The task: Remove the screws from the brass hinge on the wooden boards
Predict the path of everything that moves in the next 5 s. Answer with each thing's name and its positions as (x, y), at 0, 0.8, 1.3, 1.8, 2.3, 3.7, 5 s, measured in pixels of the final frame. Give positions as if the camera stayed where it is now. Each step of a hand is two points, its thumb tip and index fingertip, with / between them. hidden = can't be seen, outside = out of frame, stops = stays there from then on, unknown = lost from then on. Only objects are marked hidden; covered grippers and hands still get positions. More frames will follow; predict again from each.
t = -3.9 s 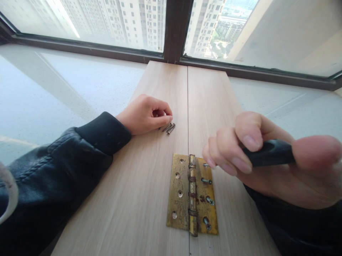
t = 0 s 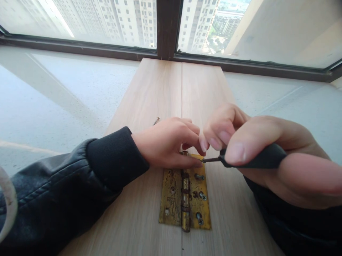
black-handled screwdriver: hidden (271, 123) (260, 125) (253, 126) (250, 127) (247, 126) (247, 130)
left hand: (201, 163)/(202, 159) (209, 166)/(205, 164) (213, 163)/(200, 159) (216, 165)/(194, 163) (210, 160)/(192, 157) (213, 167)/(202, 164) (199, 151)/(193, 156)

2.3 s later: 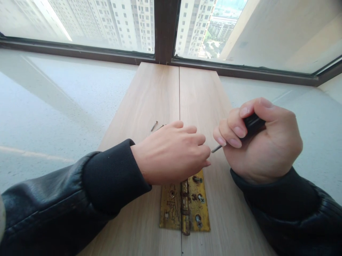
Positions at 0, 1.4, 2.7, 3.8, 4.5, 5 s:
metal screw: hidden hidden (197, 162) (197, 155) (186, 141) (181, 137)
left hand: (208, 164)/(189, 160) (210, 170)/(199, 167) (197, 154)/(190, 160) (194, 151)/(205, 160) (185, 143)/(188, 143) (168, 131)/(171, 134)
right hand: (251, 101)/(250, 119) (245, 102)/(248, 121) stops

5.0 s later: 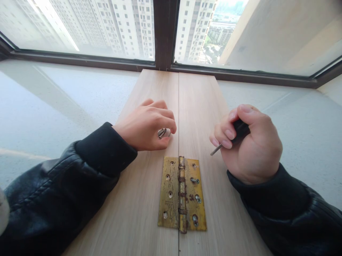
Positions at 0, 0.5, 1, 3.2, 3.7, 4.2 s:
black-handled screwdriver: (234, 136) (231, 140) (234, 165) hidden (232, 186) (226, 194)
left hand: (167, 134)/(171, 136) (174, 138)/(172, 136) (168, 130)/(172, 132) (175, 130)/(175, 129) stops
right hand: (236, 107)/(237, 125) (251, 109)/(239, 130) unknown

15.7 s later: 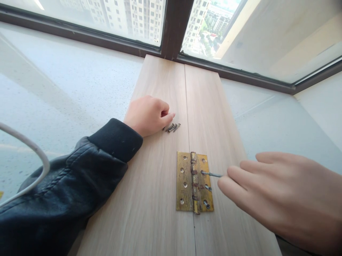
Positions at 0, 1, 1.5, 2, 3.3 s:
right hand: (238, 185)/(242, 200) (231, 169)/(244, 195) (234, 168)/(238, 188) (235, 173)/(247, 190) (240, 188)/(241, 200)

